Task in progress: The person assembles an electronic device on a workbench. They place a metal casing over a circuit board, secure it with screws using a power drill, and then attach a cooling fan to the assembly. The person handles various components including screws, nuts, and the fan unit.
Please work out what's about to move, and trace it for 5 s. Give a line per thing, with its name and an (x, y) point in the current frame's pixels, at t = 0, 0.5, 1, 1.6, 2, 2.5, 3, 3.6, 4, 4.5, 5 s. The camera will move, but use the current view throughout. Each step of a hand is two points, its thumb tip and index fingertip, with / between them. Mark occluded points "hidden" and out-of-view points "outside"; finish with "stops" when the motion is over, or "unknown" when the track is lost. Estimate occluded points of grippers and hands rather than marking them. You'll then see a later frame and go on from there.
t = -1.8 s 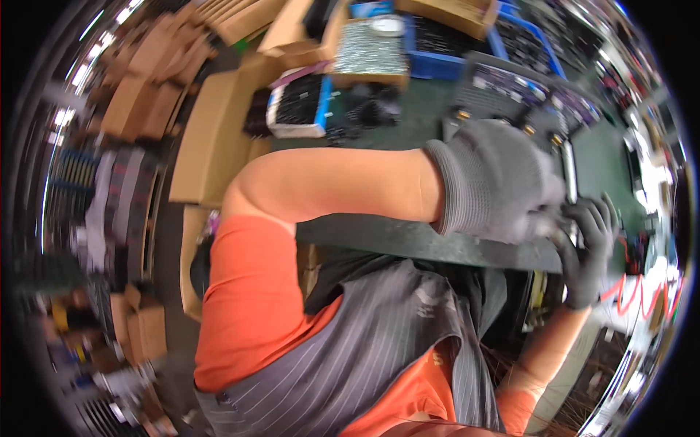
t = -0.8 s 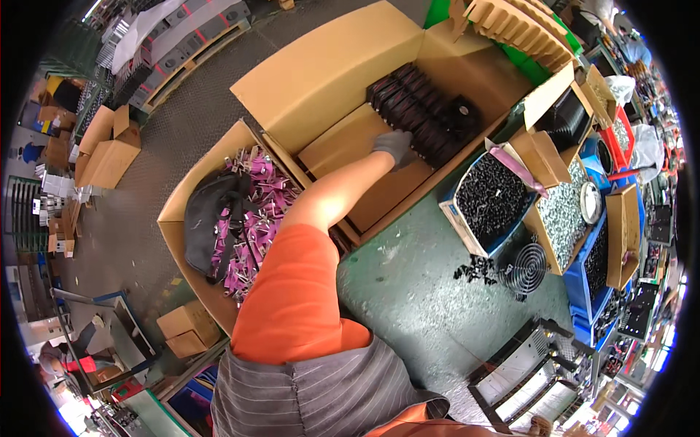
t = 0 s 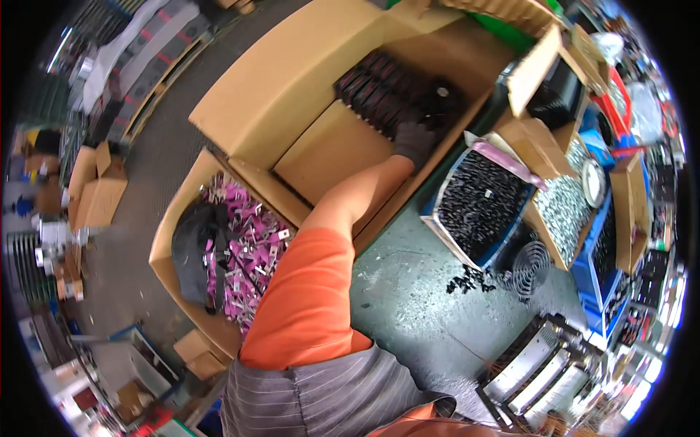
grey metal casing with purple circuit board: (560, 391) (551, 373) (541, 378) (549, 369) stops
black square cooling fan: hidden hidden (383, 121) (519, 366) (543, 384) (534, 399) stops
left hand: (426, 142)/(430, 140) (396, 132)/(399, 124) (360, 118)/(372, 54) (530, 354)/(535, 340) (555, 372)/(556, 358) (562, 400)/(570, 393) (461, 268)/(471, 247) (486, 256)/(480, 240) (503, 288)/(502, 273) (474, 399)/(466, 400) (479, 404)/(472, 404)
right hand: (548, 424)/(557, 411) (556, 414)/(555, 414) (551, 416)/(554, 415) outside outside outside outside outside outside outside/(437, 433) outside/(434, 434)

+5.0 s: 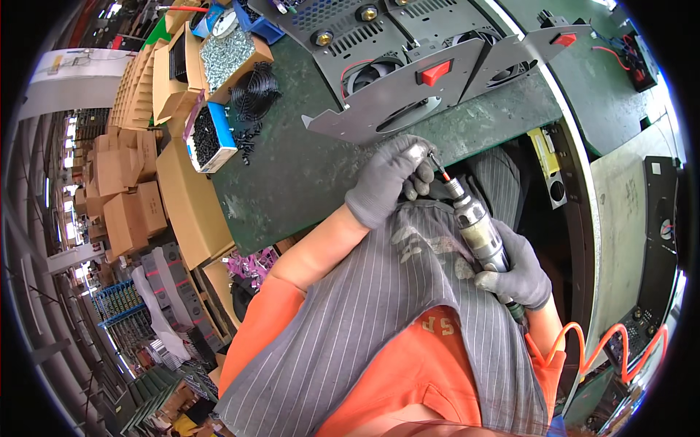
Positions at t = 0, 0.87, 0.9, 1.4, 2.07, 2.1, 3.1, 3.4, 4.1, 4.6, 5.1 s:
black square cooling fan: (472, 44) (472, 44) (472, 44) (472, 44) (472, 44) (472, 44) (472, 44) (472, 44) (488, 60) (509, 52) (525, 69)
pneumatic screwdriver with orange coiled hose: (479, 233) (474, 223) (474, 223) (483, 227) (517, 229) (517, 228) (587, 160) (584, 150) (581, 151) (586, 153) (594, 162)
round black wire fan grille: hidden (260, 86) (260, 88) (326, 193) (460, 136) (463, 136) (518, 80) (523, 80) (515, 78) stops
small black screw: (432, 155) (429, 150) (430, 150) (435, 144) (481, 133) (482, 132) hidden hidden hidden hidden hidden
left hand: (419, 145)/(432, 153) (263, 109)/(248, 97) (262, 109)/(248, 99) (327, 170)/(328, 161) (460, 138)/(452, 119) (464, 141)/(456, 122) (499, 109)/(517, 68) (501, 119)/(512, 75) (467, 48)/(451, 42) (498, 56)/(487, 55) (515, 53)/(524, 40)
right hand: (476, 284)/(476, 224) (470, 266)/(470, 215) (470, 266)/(470, 216) (480, 282)/(480, 221) (510, 284)/(513, 222) (510, 283)/(512, 222) (582, 210)/(578, 155) (583, 202)/(575, 153) (585, 196)/(571, 152) (589, 202)/(574, 160) (597, 208)/(584, 174)

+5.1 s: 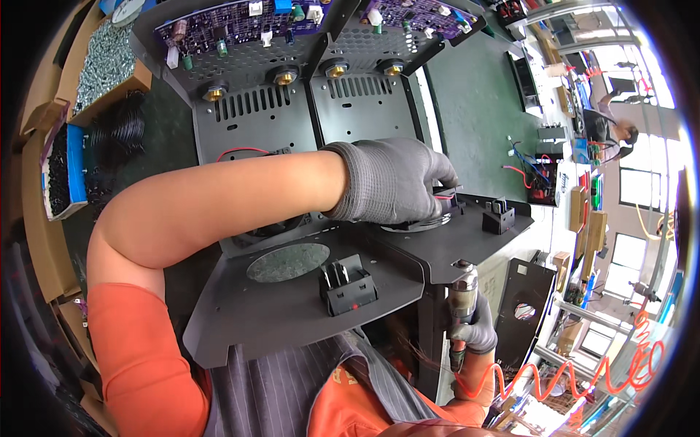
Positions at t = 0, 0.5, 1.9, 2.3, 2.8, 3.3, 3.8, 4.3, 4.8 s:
black square cooling fan: (432, 208) (434, 210) (415, 212) (414, 206) stops
pneumatic screwdriver with orange coiled hose: (464, 300) (461, 294) (381, 285) (366, 306) (369, 294) (366, 299) (365, 297) (355, 315) (349, 334)
left hand: (435, 209)/(449, 182) (432, 217)/(449, 192) (410, 192)/(397, 173) (148, 74)/(194, 38) (103, 224)/(94, 216) (103, 217)/(98, 213) (101, 220)/(97, 213) (155, 272)/(165, 253) (307, 253)/(324, 249)
right hand: (455, 336)/(447, 288) (454, 333)/(448, 279) (370, 322)/(371, 273) (361, 343)/(355, 301) (355, 323)/(361, 284) (353, 324)/(359, 288) (353, 322)/(357, 288) (349, 352)/(344, 305) (347, 375)/(337, 319)

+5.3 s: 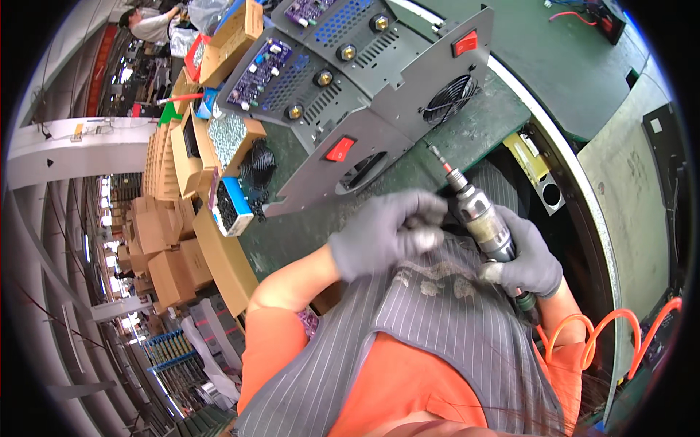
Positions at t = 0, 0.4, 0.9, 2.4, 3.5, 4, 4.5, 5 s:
pneumatic screwdriver with orange coiled hose: (486, 225) (488, 206) (484, 200) (499, 212) (451, 251) (458, 257) (471, 246) (490, 203)
small black screw: (428, 143) (427, 115) (420, 107) hidden hidden hidden hidden hidden
small black screw: hidden hidden hidden hidden hidden (401, 196) (416, 183) (440, 129)
left hand: (435, 237)/(441, 201) (401, 105)/(388, 80) (406, 99)/(377, 93) (275, 82)/(279, 55) (279, 209)/(291, 210) (385, 192)/(402, 191) (402, 175)/(416, 172) (441, 73)/(414, 34)
right hand: (482, 279)/(478, 214) (484, 257)/(479, 194) (486, 252)/(474, 189) (492, 258)/(491, 205) (446, 296)/(452, 247) (454, 306)/(452, 257) (466, 294)/(464, 237) (482, 240)/(484, 196)

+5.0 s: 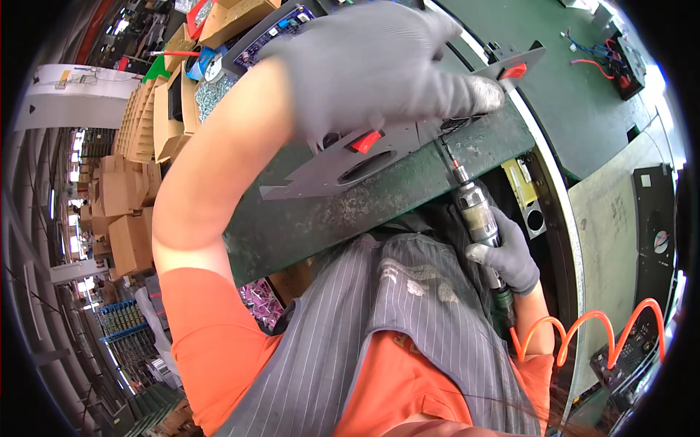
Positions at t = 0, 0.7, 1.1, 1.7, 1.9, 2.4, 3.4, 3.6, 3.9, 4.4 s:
pneumatic screwdriver with orange coiled hose: (479, 220) (479, 230) (478, 233) (476, 233) (476, 234) (472, 232) (468, 262) (470, 262) (478, 259) (515, 195)
small black screw: hidden hidden hidden hidden hidden hidden (420, 186) (425, 189) (451, 159) (484, 119)
left hand: (485, 96)/(458, 47) (284, 72)/(299, 53) (244, 190)/(240, 179) (239, 182)/(235, 179) (257, 181)/(255, 175) (260, 187)/(260, 181) (417, 176)/(419, 194) (428, 181)/(428, 192) (447, 191)/(442, 205) (486, 96)/(462, 48)
right hand: (468, 255)/(472, 211) (471, 264)/(472, 228) (467, 265)/(473, 227) (465, 261)/(473, 228) (465, 262)/(473, 228) (460, 263)/(468, 227) (459, 311)/(462, 255) (464, 312)/(464, 258) (471, 305)/(476, 249) (506, 228)/(515, 187)

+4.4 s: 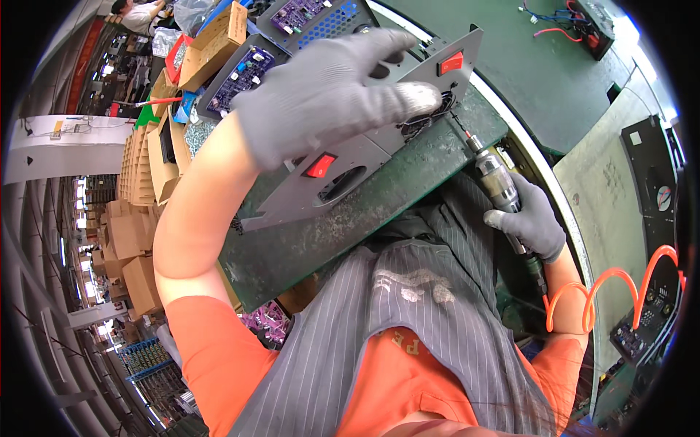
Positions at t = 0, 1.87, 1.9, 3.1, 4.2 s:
pneumatic screwdriver with orange coiled hose: (498, 185) (488, 213) (488, 215) (359, 265) (378, 258)
small black screw: hidden hidden hidden (293, 222) (323, 209)
left hand: (424, 96)/(402, 53) (249, 203)/(248, 198) (249, 201)/(248, 198) (276, 218)/(299, 215) (235, 185)/(227, 180)
right hand: (492, 220)/(498, 177) (477, 234)/(481, 207) (476, 234)/(481, 207) (360, 314)/(361, 261) (378, 302)/(379, 258)

